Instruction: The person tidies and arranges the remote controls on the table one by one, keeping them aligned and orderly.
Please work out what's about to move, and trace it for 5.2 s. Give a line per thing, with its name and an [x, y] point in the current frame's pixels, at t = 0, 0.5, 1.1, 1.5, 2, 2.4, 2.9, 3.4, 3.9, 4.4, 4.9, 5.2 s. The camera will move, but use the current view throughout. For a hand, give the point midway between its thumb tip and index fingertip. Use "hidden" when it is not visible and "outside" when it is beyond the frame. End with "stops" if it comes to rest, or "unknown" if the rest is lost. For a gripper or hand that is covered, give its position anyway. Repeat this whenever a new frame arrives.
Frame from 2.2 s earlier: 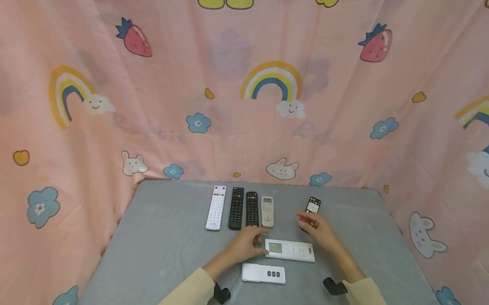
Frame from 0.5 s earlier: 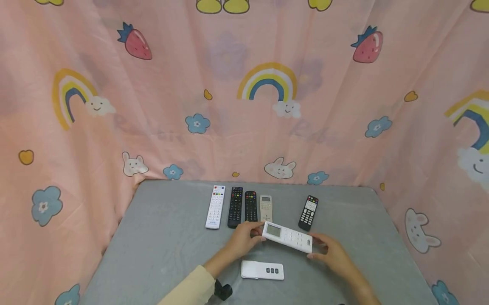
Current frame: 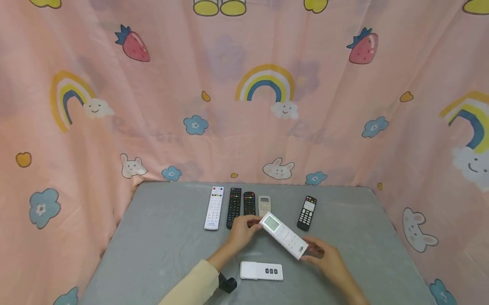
long white remote with display: [284, 236] [283, 236] [282, 229] [282, 223] [284, 211] [282, 209] stops
left hand: [270, 221] [272, 216] [274, 210] [277, 202] [281, 193] [280, 192] [282, 192] [282, 193] [281, 194] [282, 188] [271, 211] [262, 241]
right hand: [308, 247] [300, 249] [299, 243] [298, 236] [298, 227] [295, 224] [294, 223] [293, 224] [293, 224] [293, 225] [290, 239] [286, 255]

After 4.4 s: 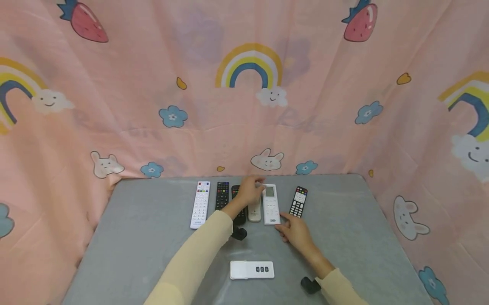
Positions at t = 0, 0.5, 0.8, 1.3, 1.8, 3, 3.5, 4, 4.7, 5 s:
left hand: [272, 182] [261, 208] [251, 240] [243, 268] [242, 269] [296, 212] [297, 213] [297, 213] [293, 219] [292, 219]
right hand: [283, 219] [280, 236] [277, 253] [274, 268] [273, 268] [315, 186] [314, 188] [313, 186] [300, 184] [298, 184]

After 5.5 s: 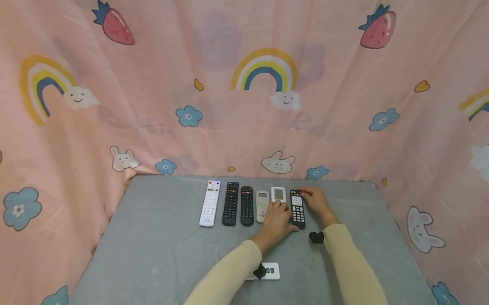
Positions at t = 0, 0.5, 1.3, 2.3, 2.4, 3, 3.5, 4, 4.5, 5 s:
white remote with three dark buttons: [260, 271] [260, 271] [260, 271] [263, 265] [267, 261] [294, 246] [311, 234] [317, 218] [314, 217] [315, 214]
left hand: [300, 222] [301, 223] [268, 235] [253, 265] [256, 261] [284, 250] [302, 240] [313, 230] stops
right hand: [307, 189] [307, 189] [306, 204] [286, 262] [289, 257] [315, 238] [329, 222] [332, 203] [324, 199] [324, 195]

